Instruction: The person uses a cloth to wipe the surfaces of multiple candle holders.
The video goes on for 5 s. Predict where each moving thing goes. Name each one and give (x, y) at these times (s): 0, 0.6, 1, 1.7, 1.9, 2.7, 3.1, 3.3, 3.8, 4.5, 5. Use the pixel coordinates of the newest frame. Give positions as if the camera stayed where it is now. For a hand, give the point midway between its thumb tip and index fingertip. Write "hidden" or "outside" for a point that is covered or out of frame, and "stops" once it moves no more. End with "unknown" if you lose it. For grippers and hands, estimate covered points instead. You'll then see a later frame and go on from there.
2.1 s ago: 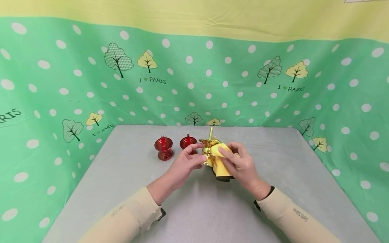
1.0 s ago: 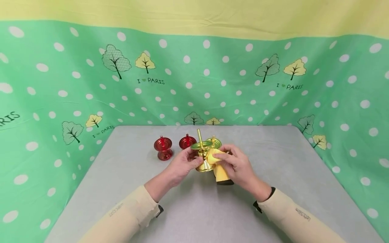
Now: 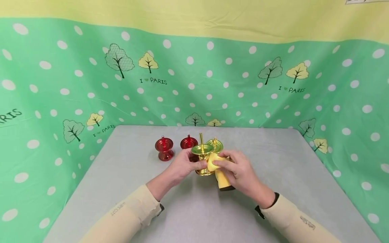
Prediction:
gold candle holder: (203, 157) (203, 158) (206, 160) (205, 160) (205, 159) (202, 161) (203, 162) (204, 160) (206, 164) (204, 161) (217, 165)
yellow cloth with black trim: (222, 172) (222, 175) (224, 172) (224, 173) (220, 178) (220, 179) (224, 175) (220, 179) (226, 175) (221, 181) (251, 175)
left hand: (206, 160) (206, 160) (206, 159) (204, 154) (205, 154) (207, 160) (206, 156) (205, 154) (207, 160) (206, 157) (219, 161)
right hand: (213, 165) (213, 170) (214, 167) (214, 167) (211, 173) (211, 175) (213, 170) (210, 175) (215, 170) (211, 175) (246, 163)

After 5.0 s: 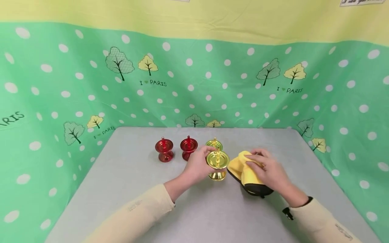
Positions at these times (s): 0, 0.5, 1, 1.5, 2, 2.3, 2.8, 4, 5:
gold candle holder: (217, 165) (240, 164) (244, 155) (242, 156) (241, 151) (235, 145) (232, 144) stops
yellow cloth with black trim: (250, 174) (279, 172) (275, 174) (273, 173) (271, 174) (272, 174) (270, 175) (264, 177) (262, 176)
left hand: (218, 161) (240, 161) (241, 153) (239, 154) (236, 150) (230, 144) (228, 140) (209, 150) (213, 148)
right hand: (246, 163) (273, 157) (267, 161) (263, 161) (263, 161) (264, 162) (262, 163) (255, 166) (253, 164)

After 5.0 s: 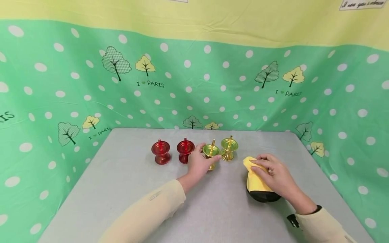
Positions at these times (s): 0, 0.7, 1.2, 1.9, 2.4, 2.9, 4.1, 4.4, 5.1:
gold candle holder: (210, 155) (206, 163) (205, 163) (205, 162) (198, 162) (200, 173) (203, 168) (203, 166) (204, 180)
yellow cloth with black trim: (260, 180) (233, 176) (222, 173) (219, 173) (234, 172) (222, 172) (224, 176) (222, 177) (226, 181)
left hand: (211, 150) (211, 161) (211, 167) (208, 163) (203, 160) (208, 168) (207, 166) (206, 166) (207, 178)
right hand: (251, 168) (227, 166) (214, 165) (215, 162) (230, 161) (214, 169) (216, 170) (214, 173) (215, 175)

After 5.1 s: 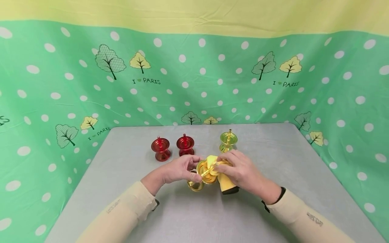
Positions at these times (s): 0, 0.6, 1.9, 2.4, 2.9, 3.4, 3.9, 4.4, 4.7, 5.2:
gold candle holder: (203, 175) (204, 163) (204, 156) (204, 157) (203, 156) (203, 156) (203, 155) (204, 156) stops
yellow cloth with black trim: (225, 175) (226, 173) (221, 166) stops
left hand: (206, 173) (207, 162) (208, 153) (207, 155) (205, 152) (204, 151) (202, 151) (203, 153) stops
right hand: (214, 170) (213, 166) (215, 159) (216, 158) (210, 160) (210, 161) (211, 159) (213, 159) (211, 160) (211, 163)

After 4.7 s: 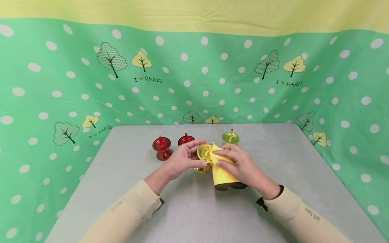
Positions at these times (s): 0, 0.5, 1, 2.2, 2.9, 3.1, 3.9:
yellow cloth with black trim: (224, 168) (223, 168) (219, 171) (218, 166) (217, 163) (216, 163) (217, 167)
right hand: (213, 160) (212, 163) (208, 164) (208, 161) (206, 155) (205, 156) (207, 161)

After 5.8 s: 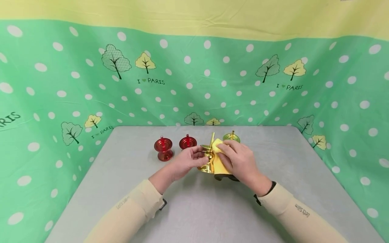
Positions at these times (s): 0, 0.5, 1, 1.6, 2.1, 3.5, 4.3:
yellow cloth with black trim: (221, 161) (222, 160) (221, 161) (220, 162) (218, 163) (217, 169) (219, 171)
right hand: (216, 151) (216, 149) (214, 151) (214, 151) (209, 158) (206, 161) (207, 162)

